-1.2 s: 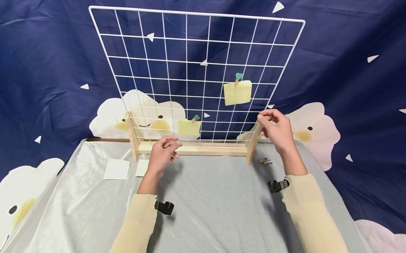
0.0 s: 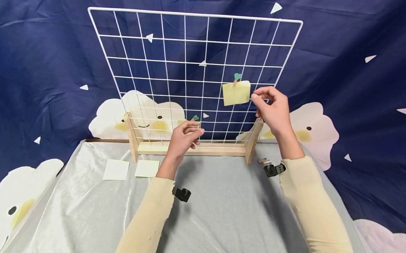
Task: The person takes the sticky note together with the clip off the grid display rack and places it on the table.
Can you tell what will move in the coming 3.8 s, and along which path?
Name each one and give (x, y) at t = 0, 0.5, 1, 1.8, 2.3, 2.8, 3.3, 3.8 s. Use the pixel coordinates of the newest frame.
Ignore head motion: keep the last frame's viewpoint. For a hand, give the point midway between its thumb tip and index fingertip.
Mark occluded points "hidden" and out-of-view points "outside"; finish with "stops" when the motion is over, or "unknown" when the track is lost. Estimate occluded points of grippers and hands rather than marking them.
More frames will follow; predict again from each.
left hand: (206, 128) (213, 123) (221, 116) (228, 109) (229, 107) stops
right hand: (258, 95) (255, 89) (251, 80) (240, 73) (240, 74) (240, 74) (241, 75) (244, 77)

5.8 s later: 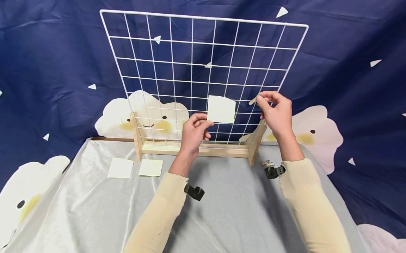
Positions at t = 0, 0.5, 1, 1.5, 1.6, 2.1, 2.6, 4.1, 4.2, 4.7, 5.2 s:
yellow sticky note: (221, 110) (213, 115) (208, 120) (203, 126) (203, 126) (202, 132) (199, 137) (187, 149) (187, 150) (185, 154) (184, 162)
wooden clip with green heart: (253, 100) (258, 109) (260, 116) (261, 122) (260, 123) (259, 132) (261, 137) (266, 148) (266, 148) (267, 151) (268, 153)
left hand: (214, 120) (208, 126) (202, 130) (198, 136) (197, 136) (197, 142) (194, 146) (184, 158) (183, 159) (181, 164) (180, 168)
right hand: (261, 96) (266, 105) (268, 112) (269, 119) (268, 120) (267, 130) (269, 134) (274, 145) (274, 146) (275, 148) (276, 150)

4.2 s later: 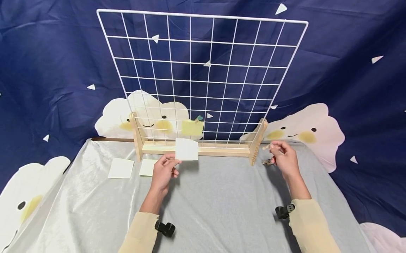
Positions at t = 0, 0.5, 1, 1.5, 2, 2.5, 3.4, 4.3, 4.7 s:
yellow sticky note: (187, 150) (185, 154) (183, 161) (181, 166) (180, 168) stops
wooden clip with green heart: (266, 147) (267, 150) (268, 152) (270, 155) (269, 158) (268, 160) (268, 161) hidden hidden
left hand: (183, 159) (180, 163) (180, 168) (178, 172) (177, 174) (175, 176) (173, 176) (174, 168) (176, 165)
right hand: (274, 145) (276, 147) (276, 149) (280, 151) (280, 155) (278, 158) (279, 157) (273, 151) (267, 149)

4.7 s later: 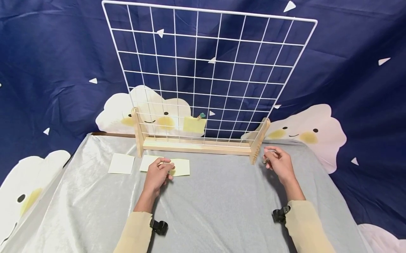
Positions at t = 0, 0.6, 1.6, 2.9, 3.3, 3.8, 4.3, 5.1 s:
left hand: (177, 162) (178, 157) (182, 147) (186, 137) (187, 134) (188, 132) (189, 132) (192, 133)
right hand: (269, 149) (262, 145) (243, 134) (229, 122) (222, 120) (216, 119) (209, 116) (206, 115)

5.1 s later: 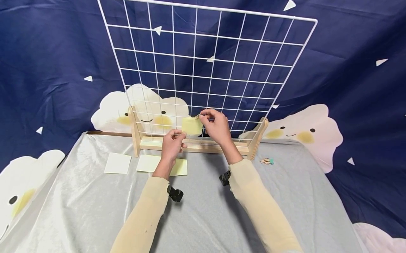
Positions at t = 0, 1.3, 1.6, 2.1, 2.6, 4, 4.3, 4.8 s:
yellow sticky note: (192, 126) (192, 128) (191, 129) (189, 129) (186, 130) (178, 132) (177, 132) (174, 134)
wooden clip with green heart: (199, 116) (203, 116) (205, 117) (210, 119) (217, 122) (236, 128) (238, 129) (244, 132)
left hand: (190, 133) (188, 136) (187, 136) (186, 137) (182, 138) (175, 140) (174, 140) (170, 141)
right hand: (205, 114) (211, 114) (213, 114) (218, 117) (225, 119) (245, 126) (247, 127) (253, 130)

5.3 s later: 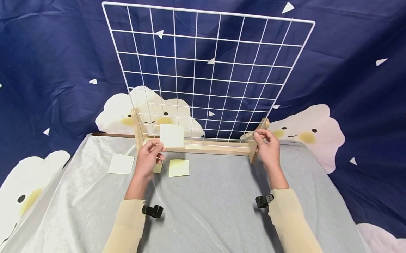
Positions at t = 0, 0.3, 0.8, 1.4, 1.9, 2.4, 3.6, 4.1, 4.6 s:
yellow sticky note: (171, 136) (170, 136) (165, 138) (161, 141) (157, 143) (152, 145) (135, 159) (130, 170) (128, 176)
wooden clip with green heart: (251, 134) (255, 135) (261, 136) (266, 141) (267, 142) (270, 146) (270, 151) (269, 152) (268, 155)
left hand: (168, 144) (166, 145) (161, 146) (157, 148) (154, 150) (148, 153) (130, 166) (125, 175) (123, 181)
right hand: (260, 132) (264, 133) (270, 134) (274, 138) (277, 141) (278, 144) (279, 149) (278, 150) (277, 152)

